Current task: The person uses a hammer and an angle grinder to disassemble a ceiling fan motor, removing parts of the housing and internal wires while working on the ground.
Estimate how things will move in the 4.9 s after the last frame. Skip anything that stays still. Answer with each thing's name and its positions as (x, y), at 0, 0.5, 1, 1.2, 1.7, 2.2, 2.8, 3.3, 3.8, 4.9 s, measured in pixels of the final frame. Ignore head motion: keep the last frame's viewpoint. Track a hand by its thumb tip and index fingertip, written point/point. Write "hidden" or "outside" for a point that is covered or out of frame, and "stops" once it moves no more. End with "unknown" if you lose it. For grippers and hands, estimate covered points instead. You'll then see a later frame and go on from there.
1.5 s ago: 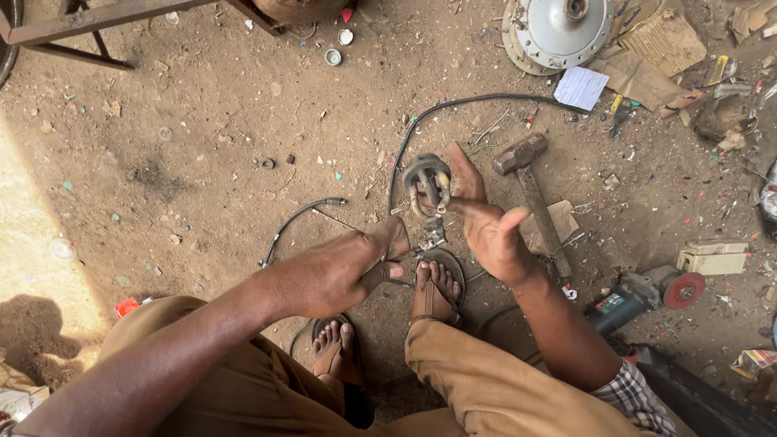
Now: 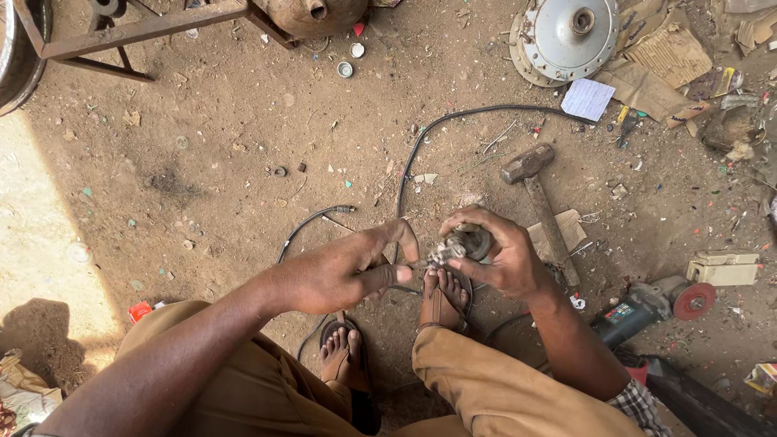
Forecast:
metal valve assembly with curved tubes: (463, 244) (470, 238) (527, 210) (511, 221) (493, 238) (486, 242) (485, 242) (464, 263) (462, 256) (475, 256)
thin metal rod with rusty bracket: (406, 265) (402, 257) (375, 249) (371, 247) (374, 233) (359, 243) (335, 203) (304, 136) stops
left hand: (411, 273)/(411, 257) (401, 266)/(394, 245) (380, 239)/(378, 260) (380, 235)/(390, 239) (374, 221)/(383, 230) (378, 223)/(385, 225) (352, 196)/(346, 163) (422, 268)/(424, 232) (432, 260)/(417, 247) (402, 242)/(409, 205)
right hand: (453, 265)/(451, 223) (465, 255)/(453, 226) (521, 224)/(515, 198) (508, 235)/(496, 206) (500, 246)/(475, 223) (495, 248)/(471, 227) (493, 250)/(467, 232) (485, 262)/(446, 260) (450, 279)/(456, 230) (473, 275)/(469, 236)

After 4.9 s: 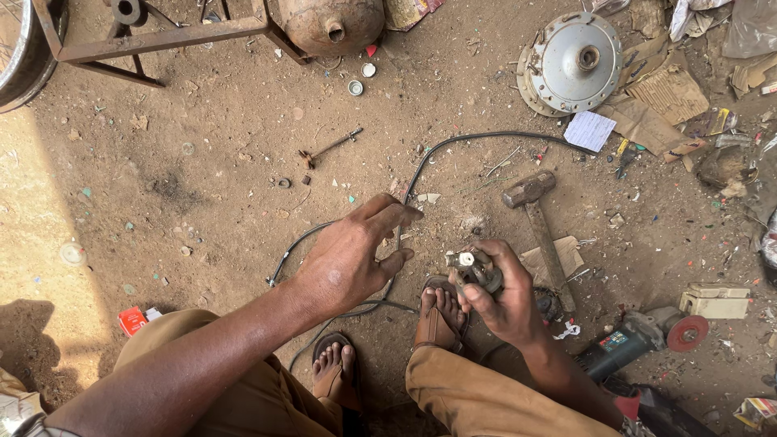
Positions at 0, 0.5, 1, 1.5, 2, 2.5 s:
metal valve assembly with curved tubes: (475, 271) (477, 280) (466, 288) (464, 285) (465, 282) (471, 279)
left hand: (405, 253)/(413, 217) (402, 256)/(409, 224) (403, 256)/(409, 229) (409, 258)/(408, 237) stops
right hand: (472, 289)/(469, 251) (459, 283)/(490, 257) (458, 275)/(483, 272) (460, 271)/(478, 270) (456, 282)/(478, 259) (460, 283)/(480, 251)

